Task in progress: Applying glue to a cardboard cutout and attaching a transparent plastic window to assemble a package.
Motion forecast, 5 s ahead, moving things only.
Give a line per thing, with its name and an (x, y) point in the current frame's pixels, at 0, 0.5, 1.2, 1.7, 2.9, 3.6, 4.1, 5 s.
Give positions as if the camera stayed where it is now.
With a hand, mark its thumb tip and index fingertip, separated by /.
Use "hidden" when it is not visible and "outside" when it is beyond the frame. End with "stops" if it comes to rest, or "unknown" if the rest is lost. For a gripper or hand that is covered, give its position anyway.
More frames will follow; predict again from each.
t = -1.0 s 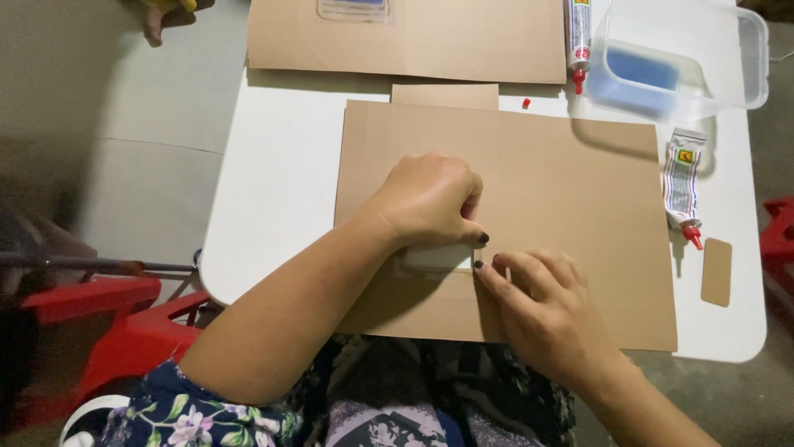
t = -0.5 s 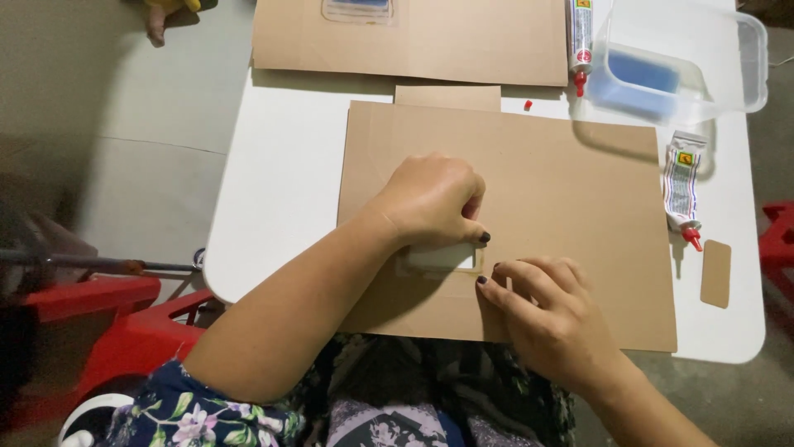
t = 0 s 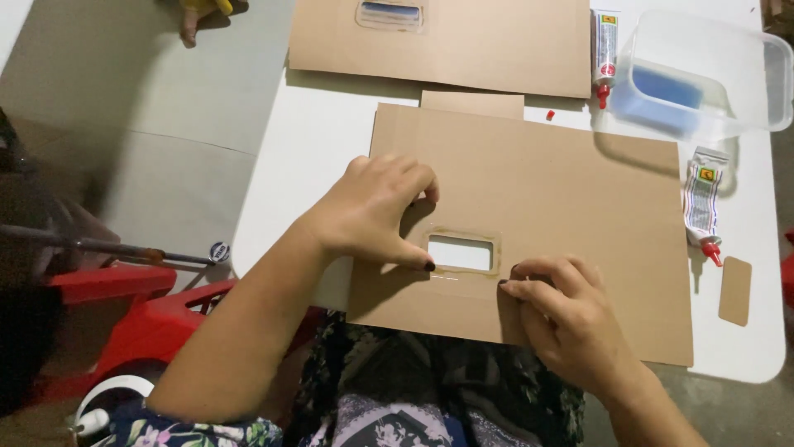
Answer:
left hand: (429, 266)/(428, 207) (417, 250)/(426, 206) (422, 228)/(420, 199) (433, 227)/(421, 202) (427, 338)/(431, 275) (458, 341)/(480, 297) (405, 337)/(400, 325) (428, 321)/(442, 283)
right hand: (527, 297)/(507, 291) (458, 304)/(440, 282) (461, 305)/(443, 283) (458, 306)/(444, 284) (506, 313)/(501, 292) (529, 310)/(530, 281) (620, 326)/(605, 327) (499, 359)/(528, 276)

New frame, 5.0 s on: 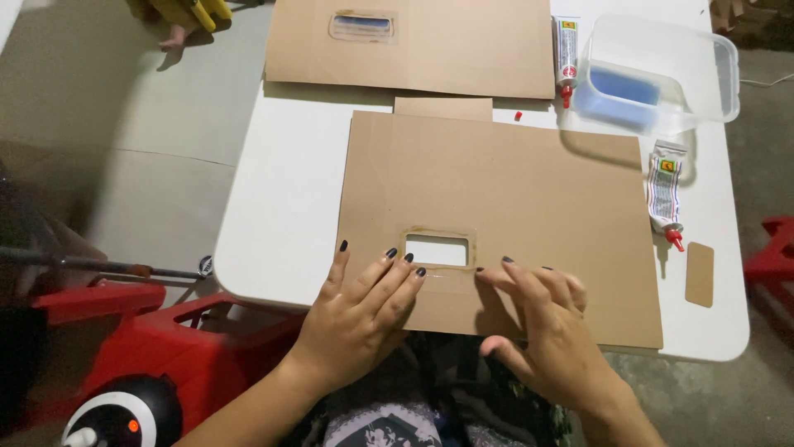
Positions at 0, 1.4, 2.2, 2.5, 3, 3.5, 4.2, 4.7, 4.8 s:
left hand: (410, 317)/(421, 278) (461, 310)/(476, 282) (417, 311)/(411, 226) (416, 324)/(411, 227) (408, 341)/(414, 262) (406, 337)/(414, 262) (354, 256)/(341, 208) (366, 257)/(351, 222) (366, 257)/(351, 220)
right hand: (479, 351)/(504, 269) (501, 265)/(502, 227) (481, 263)/(458, 218) (531, 256)/(516, 217) (500, 341)/(508, 307) (510, 332)/(506, 313) (500, 341)/(498, 323) (399, 339)/(405, 273) (417, 334)/(419, 276)

